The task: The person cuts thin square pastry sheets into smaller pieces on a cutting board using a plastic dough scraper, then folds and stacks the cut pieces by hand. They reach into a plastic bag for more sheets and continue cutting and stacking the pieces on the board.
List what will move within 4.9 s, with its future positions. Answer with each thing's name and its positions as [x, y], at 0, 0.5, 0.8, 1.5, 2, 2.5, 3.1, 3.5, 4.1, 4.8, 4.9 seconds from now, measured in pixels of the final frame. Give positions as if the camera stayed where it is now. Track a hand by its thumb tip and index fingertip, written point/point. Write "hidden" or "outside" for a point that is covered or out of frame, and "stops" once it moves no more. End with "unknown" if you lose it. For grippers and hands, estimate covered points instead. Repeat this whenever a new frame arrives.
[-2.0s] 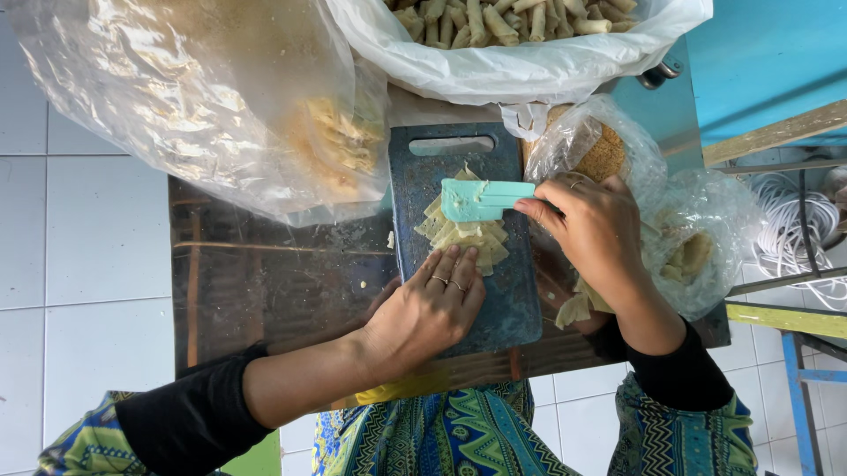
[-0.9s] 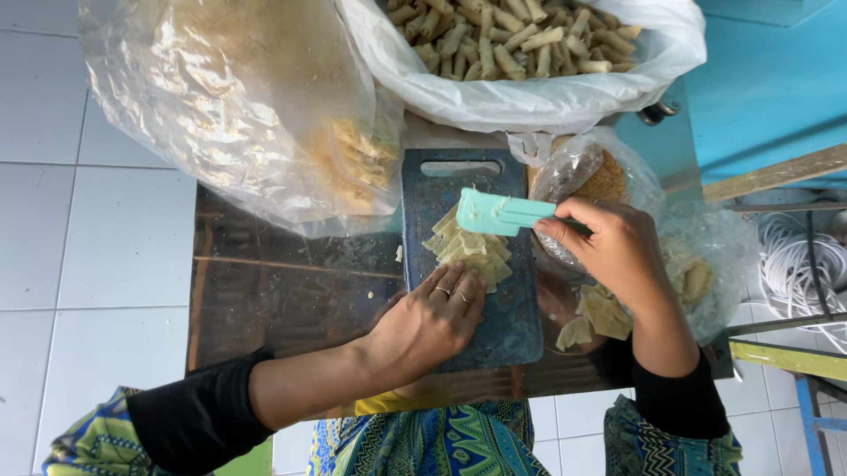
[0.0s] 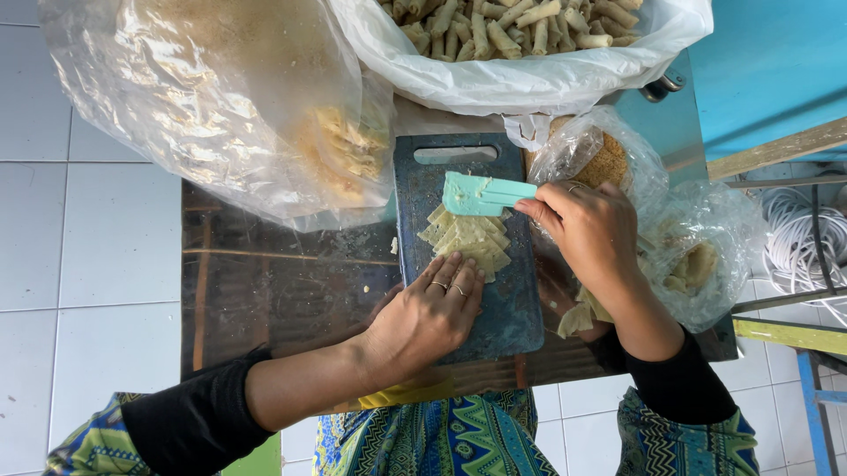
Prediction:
mint green plastic spatula: [490, 194] [493, 182] [502, 164] [529, 150] [769, 277] [714, 276] [708, 283] stops
torn pastry sheet: [468, 251] [468, 251] [468, 251] [468, 251] [468, 251] [468, 251] [472, 270] [466, 271] [469, 267] [467, 259] [468, 257]
left hand: [452, 306]/[474, 270] [455, 303]/[476, 265] [455, 301]/[475, 265] [457, 302]/[479, 266] [474, 310]/[479, 271] [455, 316]/[484, 283] [450, 287]/[479, 261] [445, 284]/[435, 265] [442, 270]/[425, 258] [450, 258]/[440, 250] [450, 259]/[442, 247]
right hand: [519, 208]/[547, 210] [528, 192]/[543, 195] [531, 181]/[554, 194] [560, 169]/[577, 187] [768, 331]/[789, 312] [724, 314]/[719, 298] [494, 283]/[496, 257] [486, 285]/[494, 274] [500, 277]/[504, 268] [474, 274]/[478, 258] [472, 276]/[479, 258]

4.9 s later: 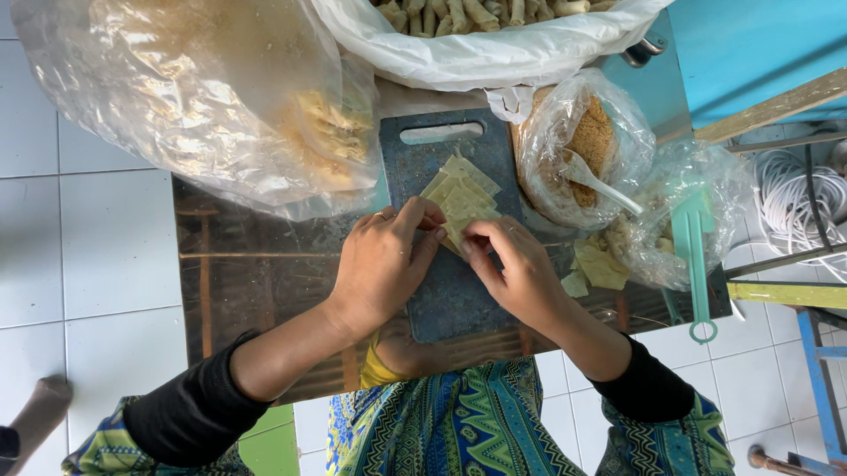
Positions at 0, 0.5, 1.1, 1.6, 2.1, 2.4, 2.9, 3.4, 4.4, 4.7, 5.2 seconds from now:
white plastic spoon: [597, 182] [597, 182] [597, 182] [597, 182] [597, 182] [597, 182] [597, 182] [586, 184] [592, 220] [513, 283] [499, 286]
torn pastry sheet: [458, 231] [481, 219] [477, 269] [487, 285] [482, 281] [481, 282] [477, 285] [484, 287] stops
left hand: [440, 234]/[431, 222] [436, 242]/[432, 223] [431, 245]/[436, 238] [466, 329]/[457, 295] [446, 317]/[461, 303] [446, 308]/[455, 299] [458, 292]/[436, 267] [463, 294]/[447, 285] [462, 291]/[454, 268] [468, 303]/[457, 263] [464, 305]/[460, 265]
right hand: [463, 249]/[468, 231] [499, 223]/[511, 204] [477, 301]/[476, 282] [520, 299]/[526, 285] [501, 295]/[500, 276] [493, 296]/[498, 285] [507, 285]/[519, 264] [601, 201]/[612, 199] [639, 245]/[643, 237] [554, 296]/[554, 285] [537, 303]/[541, 291]

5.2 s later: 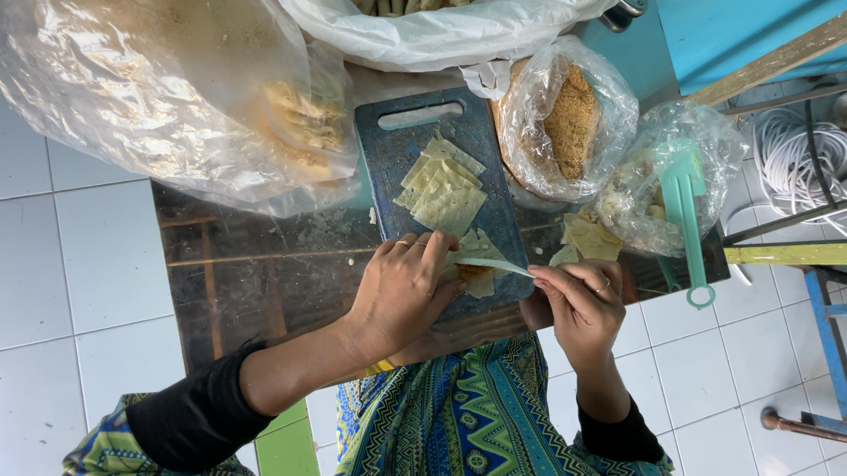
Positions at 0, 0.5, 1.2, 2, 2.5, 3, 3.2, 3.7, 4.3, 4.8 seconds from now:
white plastic spoon: [494, 264] [492, 258] [578, 147] stops
torn pastry sheet: [476, 267] [476, 267] [476, 267] [470, 263] [473, 254] [472, 250] [473, 249] [472, 246] [471, 246] [473, 259]
left hand: [459, 286]/[451, 246] [459, 288]/[449, 246] [448, 277]/[454, 243] [429, 299]/[452, 268] [454, 268]/[454, 257] [451, 280]/[459, 259] [454, 283]/[463, 265] [461, 261]/[458, 252] [455, 268]/[455, 252] [458, 268]/[452, 259]
right hand: [533, 278]/[536, 265] [534, 273]/[537, 262] [568, 213]/[585, 210] [502, 270]/[500, 256] [487, 282]/[488, 264] [485, 267]/[487, 256] [486, 267]/[486, 253] [486, 260]/[486, 248] [478, 263]/[480, 253] [482, 273]/[483, 263]

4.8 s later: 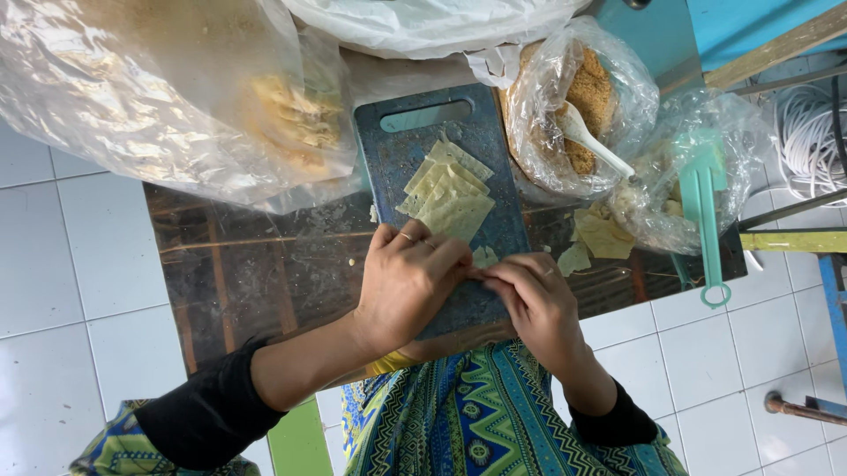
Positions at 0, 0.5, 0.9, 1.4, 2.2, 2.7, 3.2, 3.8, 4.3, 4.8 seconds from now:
white plastic spoon: [593, 141] [593, 141] [593, 141] [593, 141] [584, 126] [570, 123] [587, 132] [521, 191] [480, 207] [604, 131]
torn pastry sheet: [482, 263] [479, 257] [483, 242] [547, 103] hidden hidden hidden hidden hidden hidden
left hand: [466, 271]/[459, 263] [470, 253]/[462, 236] [452, 239]/[446, 210] [430, 221]/[411, 202] [436, 224]/[423, 213] [435, 218]/[419, 196] [432, 220]/[419, 196] [440, 231]/[425, 190] [432, 225]/[425, 189] [431, 226]/[427, 189]
right hand: [491, 277]/[492, 267] [492, 271]/[495, 257] [508, 263]/[500, 220] [578, 107]/[577, 91] [604, 151]/[606, 142] [595, 159]/[587, 134] [617, 139]/[606, 128] [571, 200]/[556, 186] [535, 227]/[516, 217] [642, 161]/[636, 148]

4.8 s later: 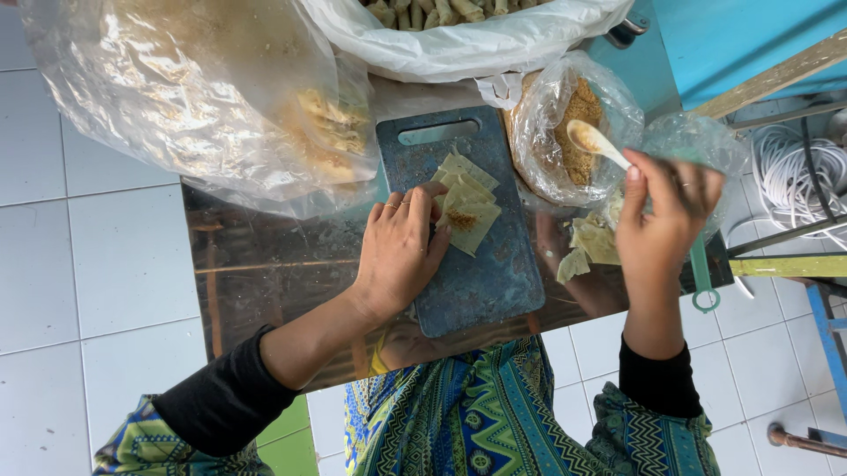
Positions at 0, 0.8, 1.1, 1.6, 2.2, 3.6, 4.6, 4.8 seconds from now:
white plastic spoon: [601, 145] [589, 158] stops
square pastry sheet: [467, 221] [469, 219] [468, 219] [462, 210] [461, 209] [459, 200] [464, 167] [510, 116]
left hand: [444, 230]/[442, 194] [444, 245]/[448, 205] [450, 236]/[454, 221] [450, 216]/[450, 203] [450, 217]/[448, 207] [453, 201]/[443, 197] [450, 208]/[421, 187] [443, 205]/[418, 190]
right hand: [636, 171]/[631, 159] [489, 217]/[505, 202] [487, 224]/[488, 200] [477, 217]/[478, 202] [478, 209]/[476, 202] [474, 202]/[479, 195] [490, 186]/[474, 157] [530, 137]/[538, 117]

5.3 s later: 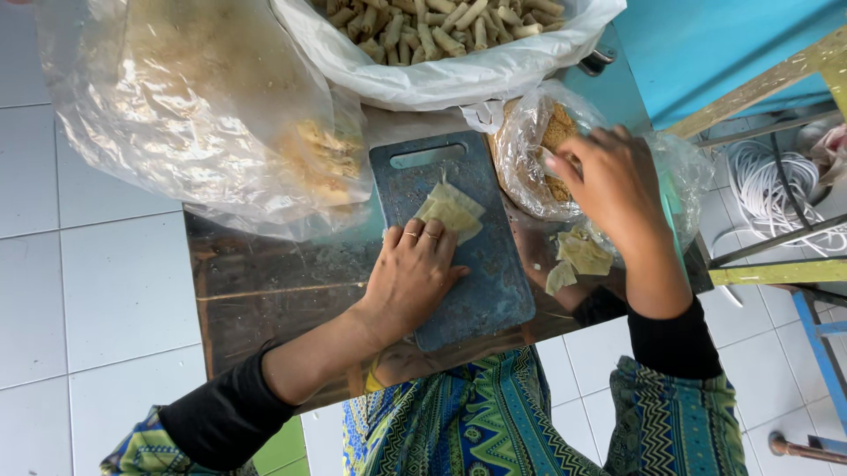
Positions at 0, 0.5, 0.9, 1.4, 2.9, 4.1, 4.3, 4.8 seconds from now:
white plastic spoon: [559, 172] [553, 168] [577, 174] [473, 241] [563, 172] stops
small stack of pastry sheets: [449, 216] [455, 239] [458, 241] [458, 241] [455, 233] stops
left hand: [464, 275]/[449, 240] [432, 262]/[417, 243] [434, 259]/[422, 244] [434, 268]/[431, 232] [436, 260]/[436, 252] [443, 245]/[432, 237] [444, 252]/[441, 246] [441, 239]/[435, 233]
right hand: [549, 158]/[565, 153] [573, 171]/[570, 165] [606, 181]/[603, 175] [505, 248]/[502, 237] [467, 266]/[469, 242] [463, 250]/[467, 240] stops

